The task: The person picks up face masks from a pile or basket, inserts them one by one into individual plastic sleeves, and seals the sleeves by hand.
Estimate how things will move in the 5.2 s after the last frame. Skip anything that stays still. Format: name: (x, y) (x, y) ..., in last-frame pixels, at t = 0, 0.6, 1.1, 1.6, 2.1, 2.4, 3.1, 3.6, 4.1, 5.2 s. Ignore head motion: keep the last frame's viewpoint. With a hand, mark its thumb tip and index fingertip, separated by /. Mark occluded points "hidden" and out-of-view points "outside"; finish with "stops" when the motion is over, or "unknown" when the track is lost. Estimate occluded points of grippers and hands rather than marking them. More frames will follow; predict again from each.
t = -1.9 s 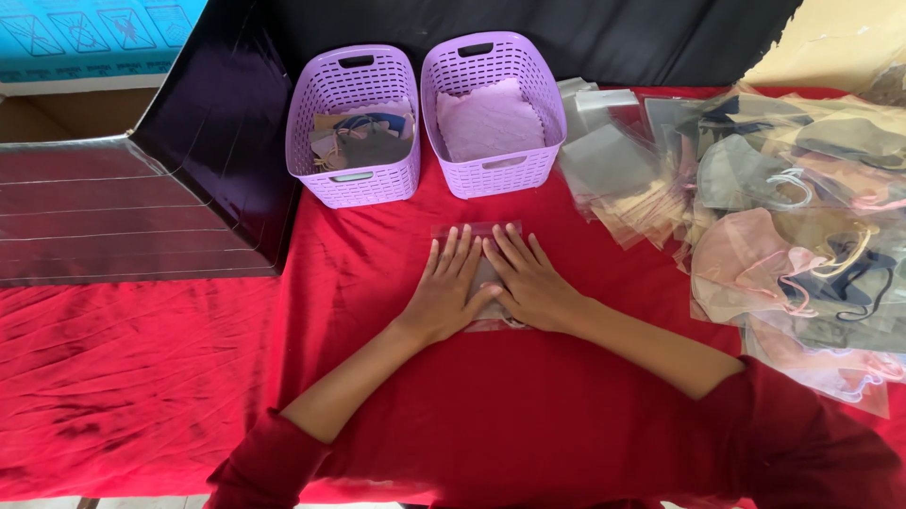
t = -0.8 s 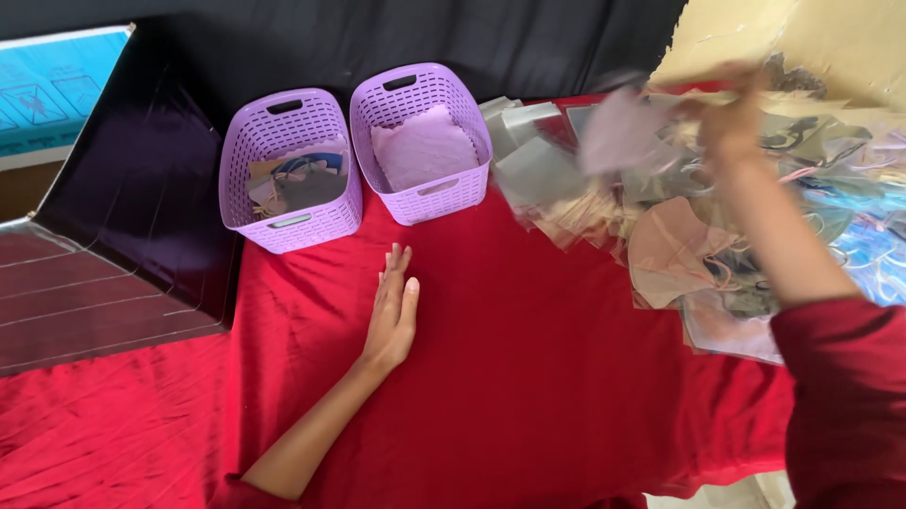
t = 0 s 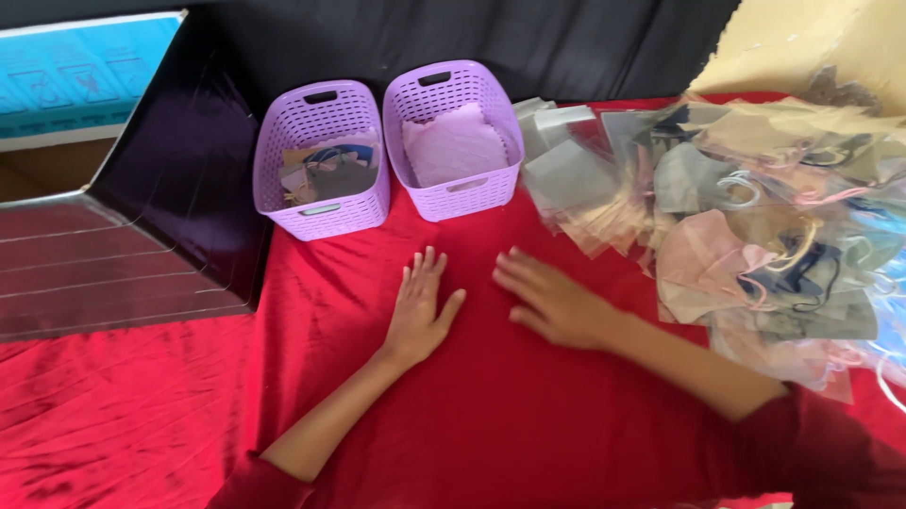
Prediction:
grey face mask: (343, 178) (343, 178) (346, 164) (351, 96) (538, 339) (526, 350) (526, 350) (526, 350) (526, 350) (490, 202)
clear plastic sleeve: hidden hidden hidden hidden (573, 184) (571, 188) (445, 337) (459, 326) (444, 299) (448, 303)
left hand: (463, 293)/(446, 257) (325, 181)/(326, 172) (335, 179)/(333, 173) (349, 122)/(352, 123) (507, 366)/(530, 343) (506, 378)/(526, 332) (404, 259)/(483, 294) (452, 300)/(477, 300) (431, 283)/(452, 271) (440, 300)/(455, 273)
right hand: (512, 310)/(497, 273) (504, 331)/(484, 296) (505, 332)/(485, 296) (519, 293)/(500, 268) (577, 221)/(580, 217) (587, 218)/(589, 219) (492, 341)/(483, 334) (531, 303)/(502, 289) (548, 392)/(530, 356) (522, 203)/(513, 192)

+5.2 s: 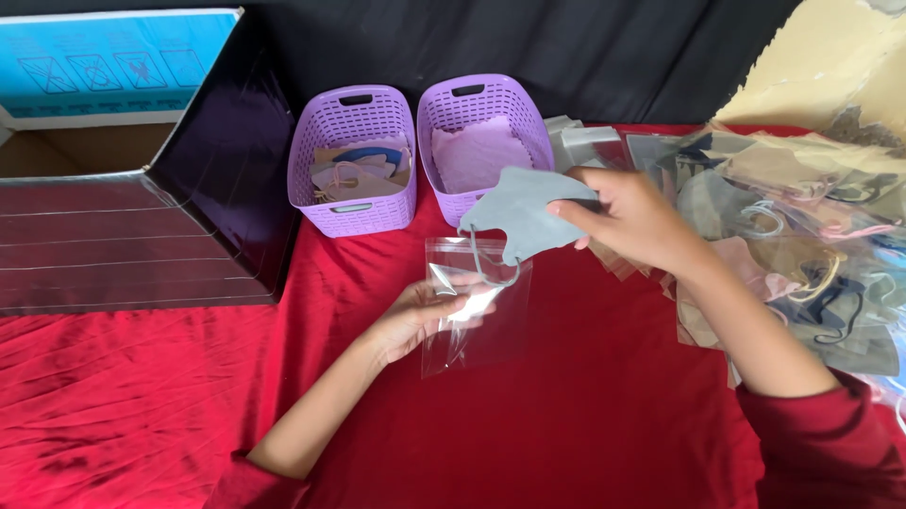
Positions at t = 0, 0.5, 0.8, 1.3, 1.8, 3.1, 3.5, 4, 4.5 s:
grey face mask: (529, 209) (506, 229) (485, 247) (480, 245) (491, 247) (510, 315) (504, 320) (506, 334) (505, 336)
clear plastic sleeve: (476, 305) (482, 310) (484, 312) (486, 315) (490, 313) (496, 326) stops
left hand: (469, 302)/(483, 277) (473, 314)/(490, 281) (473, 308)/(483, 286) (480, 303)/(471, 301) (479, 307)/(483, 286) (479, 310)/(472, 309) (491, 300)/(476, 300) (496, 288)/(486, 292) (481, 297)/(474, 294)
right hand: (561, 212)/(552, 201) (534, 226)/(533, 224) (510, 242)/(522, 241) (494, 247)/(510, 244) (509, 255)/(511, 245) (517, 265)/(520, 265) (518, 276)/(522, 280) (519, 288)/(518, 289) (519, 305)/(523, 301)

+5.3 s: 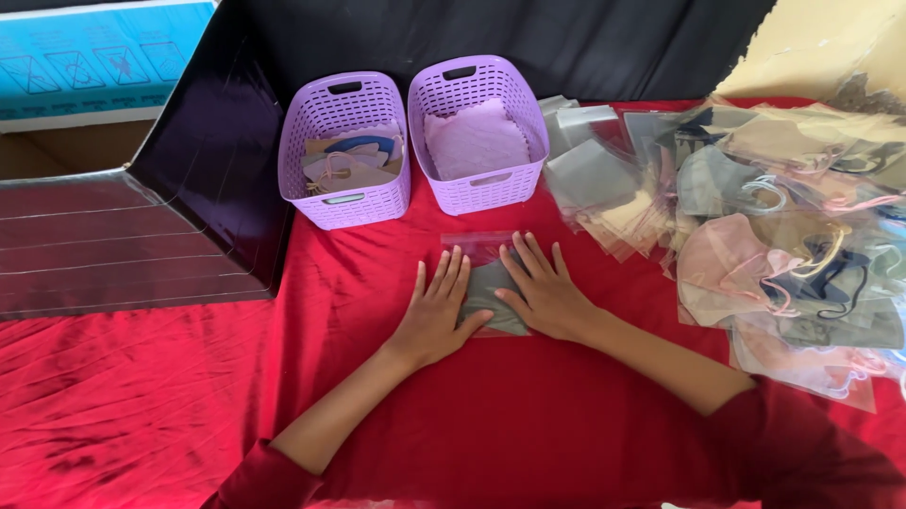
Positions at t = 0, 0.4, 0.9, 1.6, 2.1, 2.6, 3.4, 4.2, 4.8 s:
grey face mask: (488, 296) (488, 296) (599, 230) hidden hidden hidden hidden hidden hidden
clear plastic sleeve: (486, 286) (486, 286) (599, 224) hidden hidden hidden hidden hidden hidden
pale pink-white face mask: (351, 174) (351, 174) (351, 174) (351, 174) (351, 174) (351, 174) (344, 99) (506, 321) (511, 375)
left hand: (493, 316)/(469, 260) (495, 307)/(471, 259) (493, 309)/(477, 257) (491, 307)/(476, 256) (347, 161)/(354, 157) (347, 188)/(328, 166) (314, 71)/(311, 65) (519, 287)/(541, 230) (491, 277)/(510, 276)
right hand: (497, 292)/(501, 253) (524, 270)/(541, 215) (622, 193)/(617, 164) (706, 142)/(754, 106) (545, 325)/(528, 298) (544, 326)/(526, 299) (544, 323)/(523, 289) (597, 228)/(600, 222) (598, 218)/(595, 210)

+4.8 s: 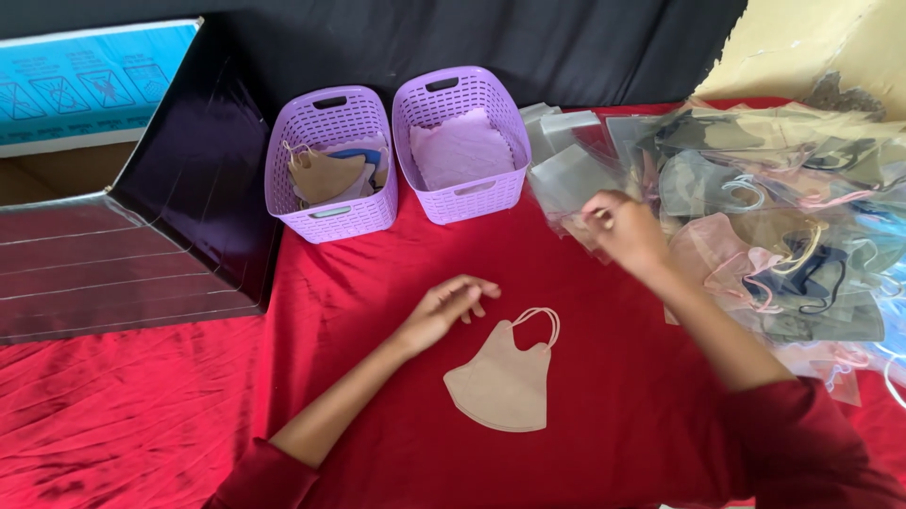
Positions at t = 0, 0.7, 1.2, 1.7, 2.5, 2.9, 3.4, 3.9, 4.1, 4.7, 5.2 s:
pale pink-white face mask: (503, 383) (503, 383) (503, 383) (511, 356) (493, 167) (478, 229) (492, 268) (491, 271) (501, 273) (498, 299) (487, 310)
clear plastic sleeve: (579, 195) (449, 338) (452, 300) (448, 275) (481, 312) (483, 314) (485, 308) (486, 316) stops
left hand: (475, 287)/(495, 284) (457, 303)/(468, 302) (448, 285)/(458, 277) (430, 261)/(442, 248) (467, 307)/(486, 285) (468, 305)/(486, 285) (466, 301)/(473, 292) (466, 297)/(480, 283) (466, 293)/(481, 279) (468, 298)/(480, 291) (468, 292)/(474, 285)
right hand: (581, 223)/(578, 215) (500, 349)/(504, 349) (525, 437)/(509, 406) (545, 344)/(541, 354) (534, 160)/(534, 156) (513, 222)/(510, 217) (518, 250)/(509, 238) (496, 246)/(489, 242) (510, 247)/(505, 244) (487, 270)/(481, 268) (468, 276)/(459, 272)

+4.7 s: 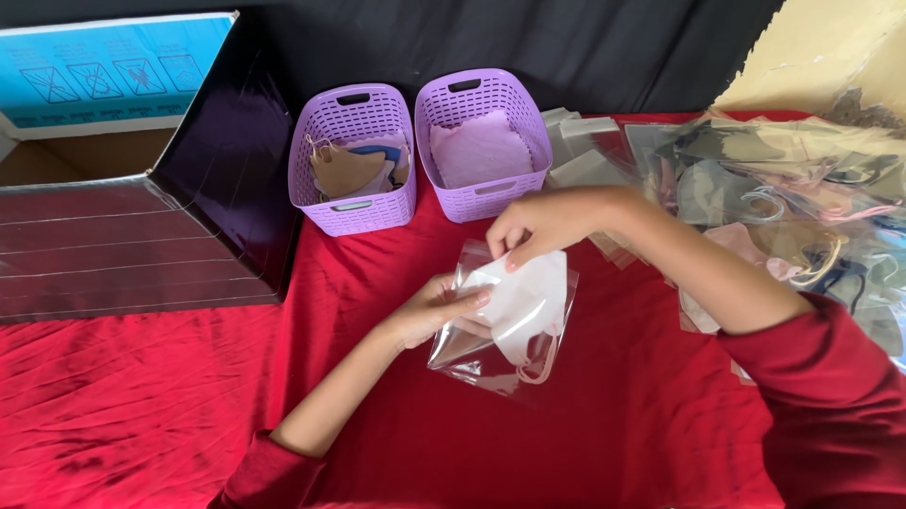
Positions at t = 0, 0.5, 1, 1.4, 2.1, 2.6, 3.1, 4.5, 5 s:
pale pink-white face mask: (518, 300) (506, 311) (500, 318) (500, 323) (499, 304) (494, 335) (472, 305) (789, 144) (787, 152)
clear plastic sleeve: (503, 320) (501, 319) (502, 320) (502, 320) (499, 307) (494, 324) (473, 297) (788, 145) (787, 152)
left hand: (488, 298)/(499, 292) (488, 292)/(492, 286) (488, 295)/(498, 278) (486, 298)/(496, 283) (490, 299)/(497, 273) (489, 301)/(495, 267) (464, 265)/(444, 221) (457, 271)/(450, 244) (471, 274)/(456, 246)
right hand: (510, 270)/(503, 268) (491, 276)/(481, 271) (501, 275)/(493, 272) (491, 284)/(484, 284) (494, 261)/(490, 267) (475, 285)/(465, 277) (486, 280)/(467, 243) (829, 151)/(835, 129) (657, 195)/(664, 182)

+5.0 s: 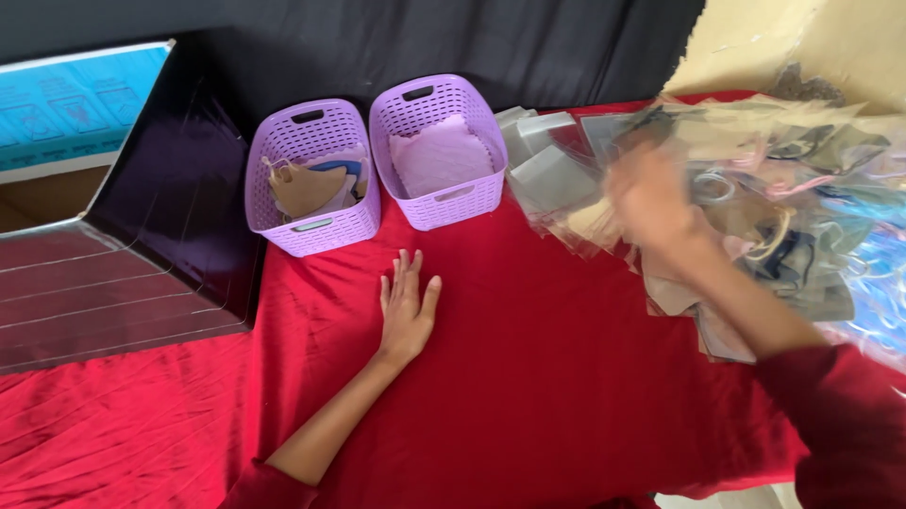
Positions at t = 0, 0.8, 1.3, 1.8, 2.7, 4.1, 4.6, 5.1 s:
tan face mask: (307, 189) (317, 183) (304, 183) (316, 187) (508, 357) (501, 354) (513, 346) (548, 223)
clear plastic sleeve: hidden hidden hidden hidden (558, 186) (432, 292) (435, 293) (443, 302)
left hand: (437, 279)/(421, 252) (335, 189)/(316, 177) (328, 188)/(307, 176) (316, 164)/(313, 172) (481, 313)/(486, 300) (420, 278)/(437, 269) (423, 283)/(438, 268) (437, 298)/(457, 278)
right hand: (612, 182)/(618, 168) (490, 323)/(471, 295) (492, 322)/(474, 294) (492, 323)/(474, 296) (556, 223)/(561, 219) (497, 290)/(488, 249) (518, 319)/(502, 303) (590, 209)/(594, 208)

